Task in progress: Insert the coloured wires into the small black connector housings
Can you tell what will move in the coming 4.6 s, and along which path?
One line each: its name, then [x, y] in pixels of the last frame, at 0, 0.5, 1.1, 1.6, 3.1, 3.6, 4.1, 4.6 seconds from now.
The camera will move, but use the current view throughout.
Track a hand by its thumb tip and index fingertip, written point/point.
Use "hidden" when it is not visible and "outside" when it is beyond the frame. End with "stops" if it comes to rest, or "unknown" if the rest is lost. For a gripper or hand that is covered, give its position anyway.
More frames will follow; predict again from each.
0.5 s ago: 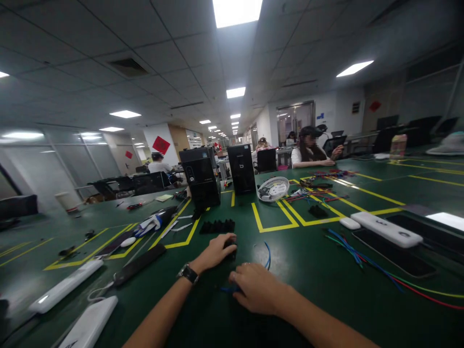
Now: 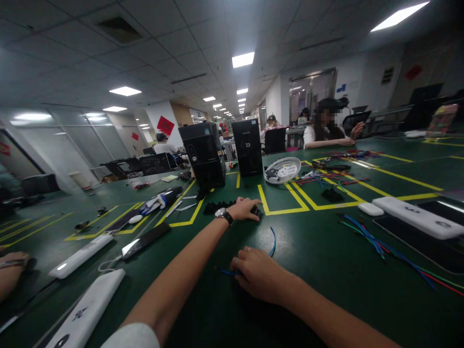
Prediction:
blue wire: [270, 257] [267, 254] [265, 253] [264, 253] [268, 252] [222, 265] [135, 283] [135, 283]
small black connector housing: [256, 211] [255, 209] [250, 207] [248, 206] stops
small black connector housing: [333, 195] [333, 195] [333, 195] [333, 195] [333, 195] [333, 195] [333, 195] [321, 198]
left hand: [261, 221]/[264, 206] [252, 217]/[259, 204] [248, 213]/[249, 204] [245, 212]/[247, 202] [244, 210]/[243, 203] [197, 172]/[205, 162] [173, 204]/[179, 198] [252, 253]/[257, 237]
right hand: [239, 277]/[235, 272] [238, 275]/[233, 273] [239, 274]/[232, 273] [240, 273]/[232, 273] [243, 274]/[232, 273] [226, 263]/[224, 261] [188, 227]/[194, 225] [291, 197]/[294, 190]

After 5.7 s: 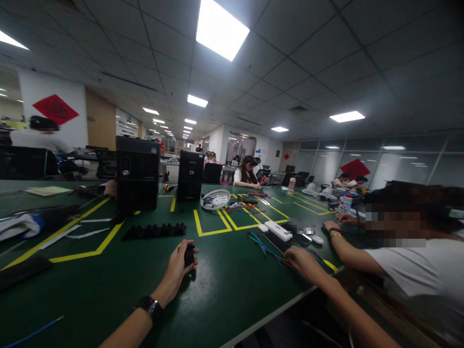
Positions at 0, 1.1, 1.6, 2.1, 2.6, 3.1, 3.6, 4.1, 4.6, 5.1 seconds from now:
red wire: hidden hidden hidden hidden [275, 236] [199, 257] [201, 256] [204, 260] [205, 264] [213, 258]
small black connector housing: [189, 254] [194, 254] [194, 256] [195, 256] [188, 251] [168, 247] [171, 247] [173, 249] stops
left hand: [189, 241]/[193, 242] [190, 238]/[198, 241] [191, 240]/[198, 242] [190, 241]/[199, 243] [177, 234]/[189, 237] [153, 232]/[165, 233] [160, 232]/[170, 232] [166, 237]/[173, 234] [165, 234]/[174, 238] [169, 235]/[176, 238]
right hand: [289, 258]/[284, 259] [268, 235]/[265, 238] [266, 236]/[267, 239] [258, 233]/[259, 236] [262, 211]/[264, 215] [183, 244]/[175, 236] [182, 252]/[172, 241] [181, 257]/[172, 240] [182, 257]/[172, 242] [182, 256]/[169, 242]

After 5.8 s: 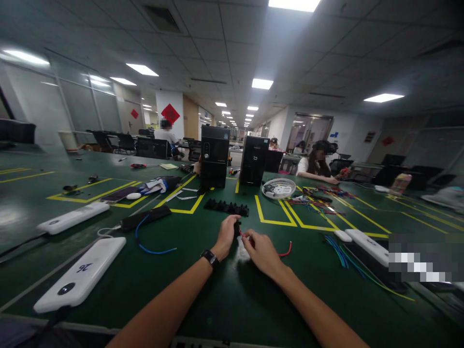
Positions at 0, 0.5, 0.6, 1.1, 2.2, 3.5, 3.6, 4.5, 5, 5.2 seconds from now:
red wire: [280, 256] [285, 244] [284, 239] [285, 236] [284, 239] [271, 279] [271, 276] [286, 264] [286, 263] [284, 258]
small black connector housing: [237, 229] [244, 226] [244, 227] [246, 228] [247, 227] [244, 234] [242, 233] [237, 226] [231, 223] [234, 223]
left hand: [236, 219]/[241, 217] [248, 223]/[249, 218] [249, 224]/[249, 218] [251, 226]/[251, 220] [253, 228]/[255, 222] [244, 222]/[249, 220] [241, 221]/[246, 219] [233, 217]/[234, 213] [229, 214]/[229, 208] [229, 214]/[229, 209]
right hand: [245, 239]/[244, 242] [252, 231]/[252, 233] [252, 231]/[251, 234] [254, 233]/[251, 235] [255, 237]/[260, 243] unknown

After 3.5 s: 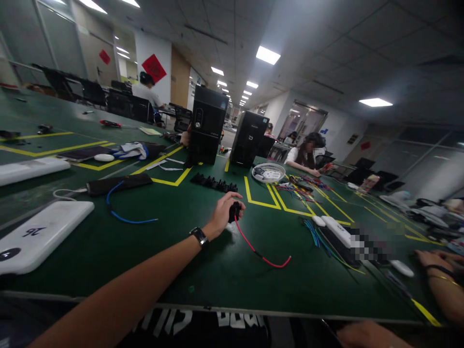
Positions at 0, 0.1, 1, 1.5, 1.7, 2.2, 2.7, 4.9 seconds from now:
red wire: [257, 253] [259, 252] [268, 236] [272, 238] [271, 234] [277, 232] [274, 233] hidden
small black connector housing: [234, 211] [233, 209] [226, 202] [221, 198] [224, 199] [224, 199] [211, 190] [247, 189]
left hand: [236, 198]/[241, 198] [234, 197]/[239, 196] [224, 193]/[225, 189] [219, 189]/[221, 183] [220, 189]/[220, 185] [223, 190]/[222, 182] [207, 176]/[207, 177] unknown

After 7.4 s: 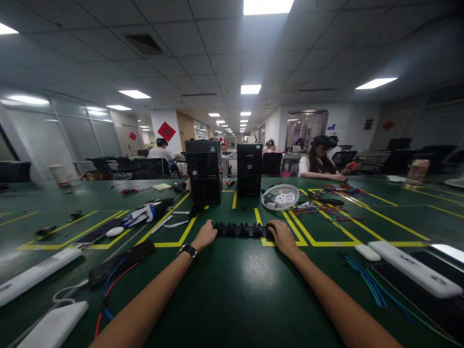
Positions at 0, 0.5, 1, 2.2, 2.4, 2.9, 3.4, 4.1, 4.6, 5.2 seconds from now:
yellow-green wire: [402, 297] [402, 297] [402, 297] [393, 250] [391, 240] [260, 309] [279, 300] [285, 298] [288, 299] [287, 308]
small black connector housing: [260, 231] [287, 234] [313, 239] stops
small black connector housing: [269, 232] [295, 233] [322, 238] stops
small black connector housing: [216, 229] [239, 229] [261, 236] [245, 269] [242, 264] [228, 250] [231, 254] [234, 256] [236, 258] [237, 261]
row of black connector housings: [239, 230] [263, 232] [288, 238] stops
left hand: [215, 230]/[213, 221] [240, 230]/[235, 222] [258, 237]/[253, 224] [260, 278]/[245, 254] [255, 274]/[237, 247] [219, 239]/[224, 238] [224, 242]/[233, 243] [226, 244]/[235, 243] [228, 247]/[234, 246] [229, 249]/[233, 252]
right hand: [270, 228]/[267, 225] [296, 232]/[292, 228] [359, 242]/[352, 240] unknown

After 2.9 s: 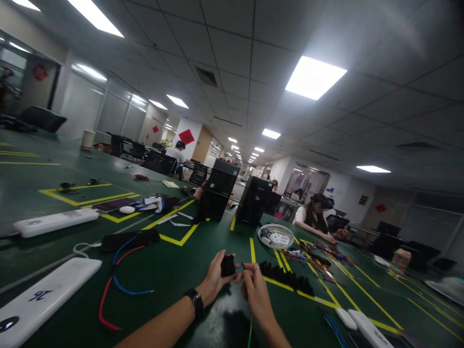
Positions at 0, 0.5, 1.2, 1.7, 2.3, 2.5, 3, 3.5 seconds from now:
yellow-green wire: [251, 327] [274, 320] [277, 320] [279, 324] [277, 331] [280, 326] [277, 322] [278, 330]
small black connector housing: [228, 265] [231, 270] [235, 272] [237, 275] [237, 277] [238, 277] [237, 277] [230, 273]
left hand: [225, 251]/[228, 253] [230, 255]/[236, 260] [233, 258]/[239, 259] [234, 260]/[238, 262] [235, 262]/[237, 267] [236, 262]/[238, 265] [237, 261]/[240, 264] [228, 259]/[229, 250]
right hand: [246, 270]/[244, 268] [281, 265]/[276, 265] [245, 287]/[244, 285] [245, 287]/[244, 286] [244, 293]/[240, 289] [245, 291]/[241, 288] [242, 290]/[239, 283] [240, 295]/[233, 308]

